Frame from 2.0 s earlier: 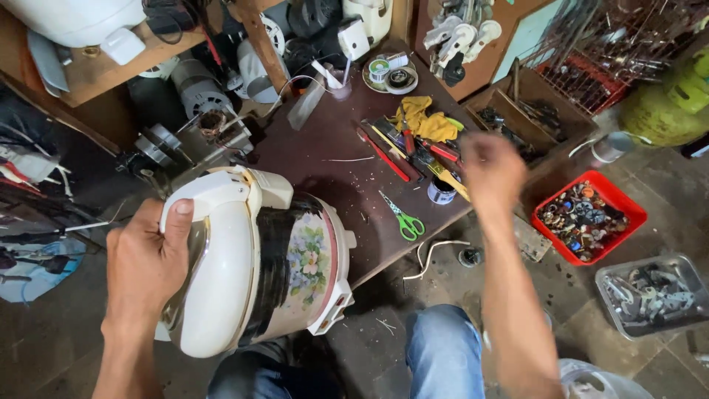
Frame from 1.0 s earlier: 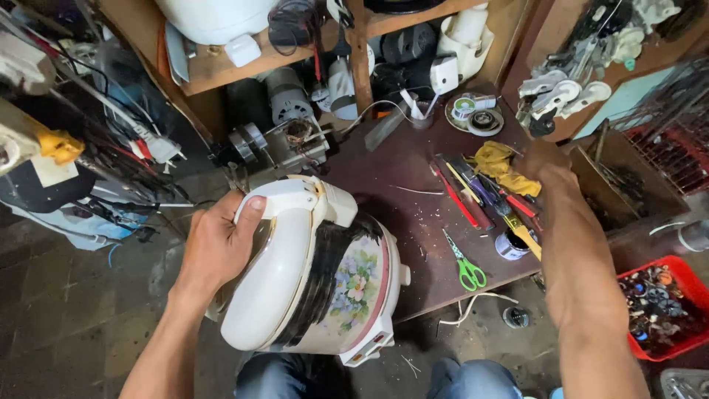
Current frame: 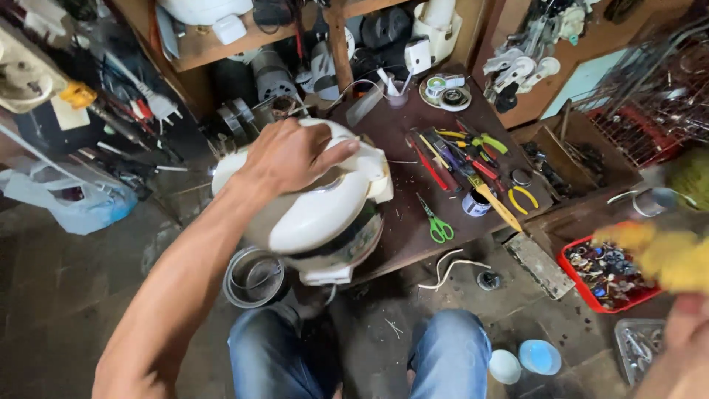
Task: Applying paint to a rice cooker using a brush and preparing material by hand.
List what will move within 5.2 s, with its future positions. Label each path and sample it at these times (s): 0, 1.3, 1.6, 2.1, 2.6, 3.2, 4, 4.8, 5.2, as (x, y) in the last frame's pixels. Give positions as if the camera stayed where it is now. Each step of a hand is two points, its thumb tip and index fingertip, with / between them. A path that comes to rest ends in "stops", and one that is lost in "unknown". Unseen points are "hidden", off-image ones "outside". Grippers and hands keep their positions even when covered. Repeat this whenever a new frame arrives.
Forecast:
white floral rice cooker: (308, 202) (319, 193) stops
yellow rag: (662, 253) outside outside outside outside outside outside outside outside
left hand: (355, 145)/(309, 162) (345, 384)/(345, 389) (344, 382)/(348, 389) outside/(350, 382) outside outside (362, 398)/(373, 384) (371, 373)/(382, 343) (379, 359)/(397, 364)
right hand: outside/(704, 279) (360, 397)/(371, 387) (386, 383)/(380, 386) outside outside outside outside/(395, 388) (394, 365)/(386, 371) (413, 365)/(398, 364)

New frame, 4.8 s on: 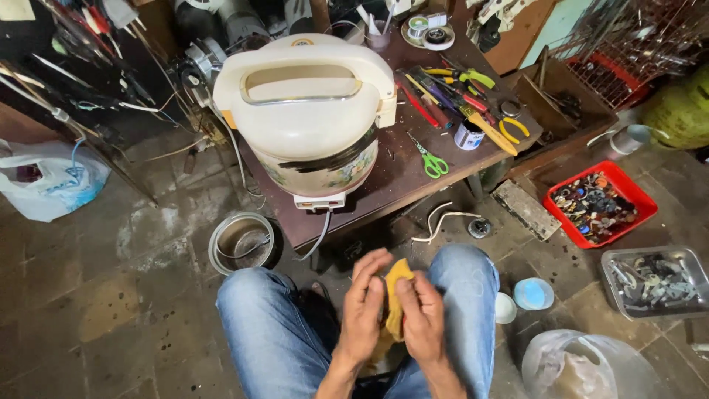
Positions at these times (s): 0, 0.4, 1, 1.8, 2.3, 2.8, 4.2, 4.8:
yellow rag: (395, 295) (406, 299) (416, 273) (399, 123) (402, 134) stops
left hand: (382, 284)/(389, 262) (386, 283)/(405, 287) (404, 279)/(408, 265) (370, 290)/(368, 289) (371, 293)/(369, 292) (369, 294)/(368, 293) (371, 297)/(367, 300) (373, 298)/(368, 300)
right hand: (403, 281)/(396, 289) (422, 279)/(407, 283) (420, 266)/(414, 279) (404, 124)/(404, 130) (398, 115)/(411, 138) (397, 114)/(412, 137) (398, 120)/(419, 137) (396, 120)/(415, 135)

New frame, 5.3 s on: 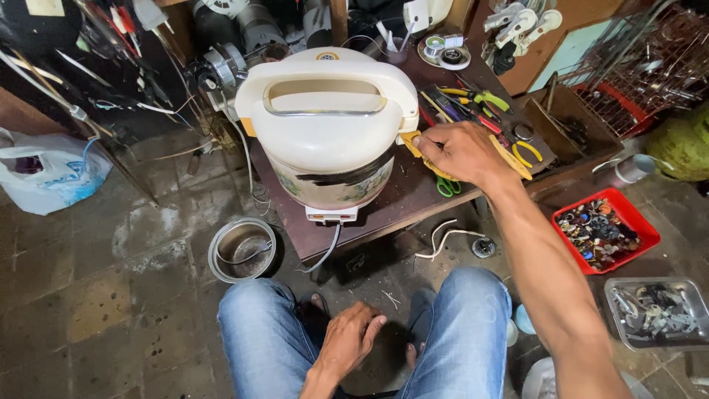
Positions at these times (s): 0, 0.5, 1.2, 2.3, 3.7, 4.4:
yellow rag: (419, 150) (451, 276) (402, 367) (540, 365) (412, 76) (421, 100)
left hand: (382, 318)/(374, 324) (391, 322)/(388, 326) (397, 328)/(402, 339) (292, 279)/(302, 279) (303, 269)/(303, 266) (315, 111)/(303, 90)
right hand: (418, 141)/(434, 158) (453, 255)/(453, 265) (408, 338)/(414, 353) (533, 381)/(557, 352) (421, 87)/(424, 89) (483, 149)/(478, 151)

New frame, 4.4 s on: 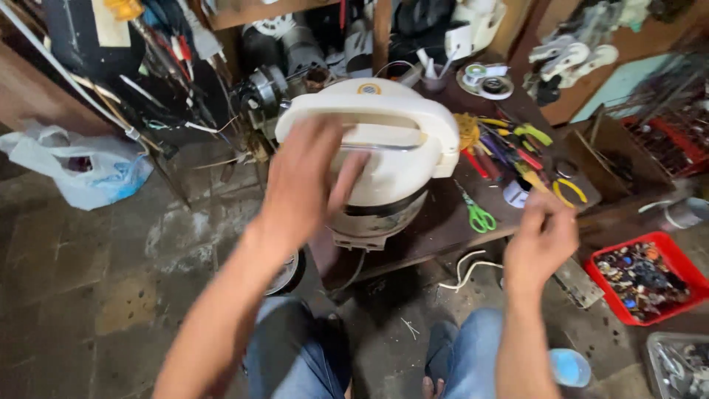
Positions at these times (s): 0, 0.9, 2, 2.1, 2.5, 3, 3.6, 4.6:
white floral rice cooker: (371, 161) (371, 170) (376, 182) (375, 177) (373, 181) (370, 170) (361, 163) (354, 156)
wooden-handled paintbrush: (533, 181) (533, 181) (533, 181) (533, 181) (546, 190) (589, 165) (574, 154) (577, 155)
left hand: (365, 153)/(354, 131) (416, 94)/(356, 118) (390, 90)/(363, 116) (384, 93)/(365, 112) (379, 91)/(362, 119) (372, 76)/(356, 98) (361, 65)/(349, 93) (356, 59)/(342, 82)
right hand: (532, 195)/(526, 196) (459, 272)/(453, 265) (522, 254)/(519, 252) (542, 240)/(536, 242) (568, 193)/(555, 202) (617, 150)/(607, 165) (565, 144)/(579, 152) (582, 144)/(578, 158)

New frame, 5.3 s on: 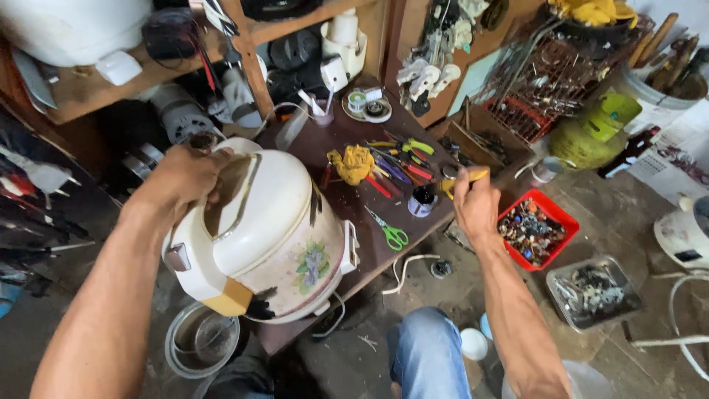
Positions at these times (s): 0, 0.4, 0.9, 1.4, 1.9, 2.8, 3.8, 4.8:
wooden-handled paintbrush: (460, 180) (456, 182) (456, 179) (484, 194) (381, 264) (341, 260) (372, 222) (365, 243)
right hand: (459, 171)/(462, 172) (464, 176)/(464, 180) (461, 178)/(463, 185) (507, 199)/(501, 203) (424, 256)/(412, 255) (379, 252)/(373, 254) (402, 219)/(396, 229) (395, 242)/(393, 254)

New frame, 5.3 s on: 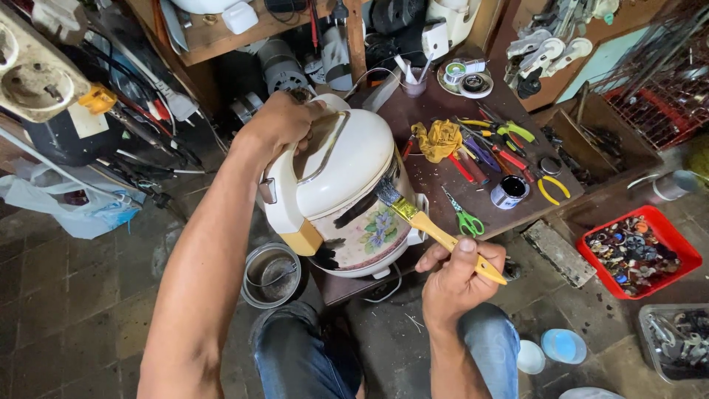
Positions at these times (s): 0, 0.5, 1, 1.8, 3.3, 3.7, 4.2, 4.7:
wooden-handled paintbrush: (435, 232) (427, 241) (412, 251) (395, 263) (461, 213) (464, 189) (461, 194) (460, 197)
right hand: (467, 239)/(461, 248) (456, 254)/(456, 261) (442, 269)/(446, 271) (422, 283)/(417, 289) (504, 218)/(491, 227) (501, 189)/(489, 199) (496, 191)/(484, 202) (494, 194)/(484, 204)

